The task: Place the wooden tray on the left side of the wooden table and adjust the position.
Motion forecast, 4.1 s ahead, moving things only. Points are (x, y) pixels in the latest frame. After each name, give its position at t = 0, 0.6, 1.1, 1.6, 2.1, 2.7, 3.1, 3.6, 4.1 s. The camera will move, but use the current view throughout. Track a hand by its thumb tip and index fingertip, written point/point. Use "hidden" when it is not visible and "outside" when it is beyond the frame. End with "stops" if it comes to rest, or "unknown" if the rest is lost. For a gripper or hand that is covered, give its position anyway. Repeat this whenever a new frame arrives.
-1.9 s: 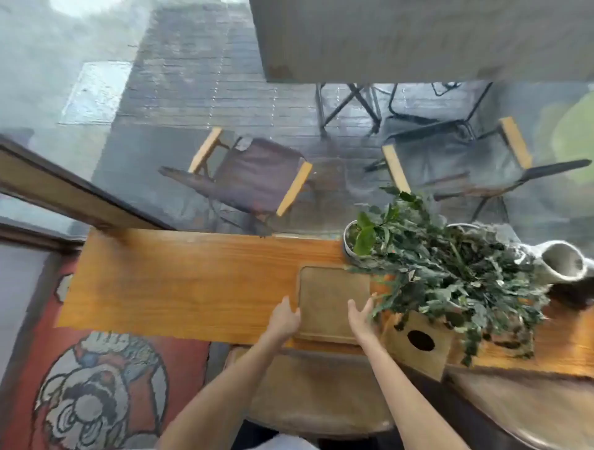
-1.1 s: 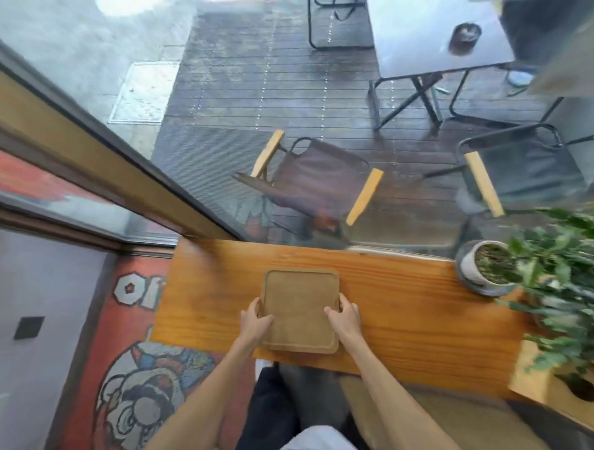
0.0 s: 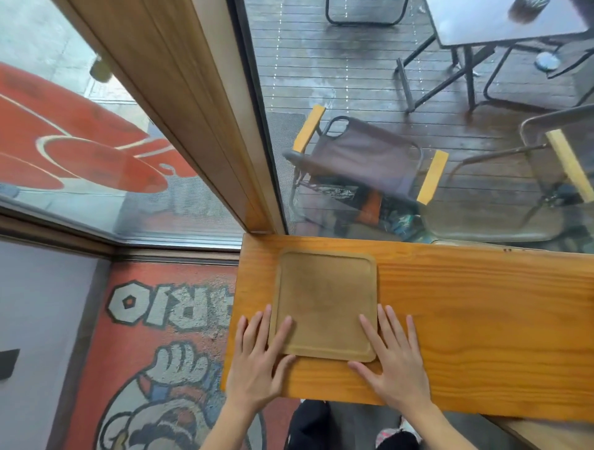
square wooden tray: (325, 304) (328, 298) (332, 294) (333, 293) (335, 290) (343, 289) stops
left hand: (293, 355)/(285, 318) (288, 348)/(282, 314) (284, 344)/(280, 312) (279, 342)/(282, 313) (283, 348)/(284, 310) (295, 346)/(294, 318) (297, 347)/(297, 330) (293, 344)/(296, 327) (292, 344)/(295, 326)
right hand: (350, 360)/(363, 315) (356, 351)/(370, 313) (365, 348)/(374, 313) (366, 346)/(376, 312) (368, 345)/(378, 311) (370, 343)/(383, 316) (372, 345)/(384, 317) stops

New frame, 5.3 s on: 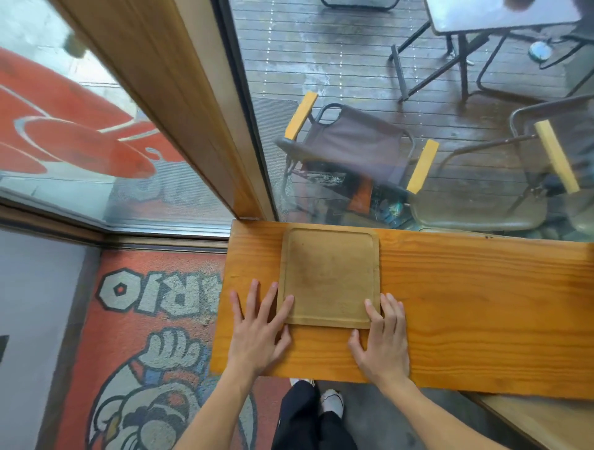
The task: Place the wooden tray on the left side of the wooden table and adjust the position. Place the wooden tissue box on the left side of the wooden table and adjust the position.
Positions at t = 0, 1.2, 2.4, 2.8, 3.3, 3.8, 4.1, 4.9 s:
wooden tissue box: hidden outside (575, 300) (247, 274) (234, 241) (235, 236) (238, 235) (243, 240)
left hand: (285, 330)/(288, 296) outside (511, 294)/(452, 257) (225, 276)/(225, 251) (224, 252)/(217, 221) (233, 237)/(229, 223) (235, 225)/(228, 221) (235, 230)/(231, 226)
right hand: (357, 331)/(370, 303) outside (535, 281)/(515, 264) (260, 253)/(277, 247) (258, 227)/(280, 234) (369, 278)/(382, 263) (378, 293)/(386, 265) (374, 296)/(387, 261)

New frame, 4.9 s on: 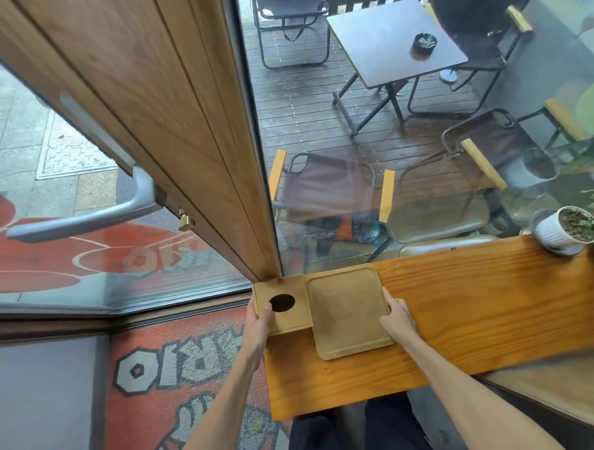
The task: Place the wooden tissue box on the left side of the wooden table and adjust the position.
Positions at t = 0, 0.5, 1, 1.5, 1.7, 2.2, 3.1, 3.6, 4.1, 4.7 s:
left hand: (271, 298)/(259, 292) (267, 298)/(250, 291) (270, 293)/(250, 286) (270, 294)/(252, 285) (270, 295)/(252, 286) (270, 294)/(253, 285) (270, 294)/(257, 287) (271, 294)/(254, 287) (278, 320)/(252, 293) (276, 326)/(247, 294)
right hand: (385, 319)/(386, 288) (392, 323)/(388, 287) (390, 322)/(388, 287) (393, 324)/(389, 290) (394, 325)/(389, 290) (398, 328)/(390, 288) (399, 331)/(391, 292) (397, 330)/(388, 295) (307, 314)/(315, 296) (305, 315)/(309, 297)

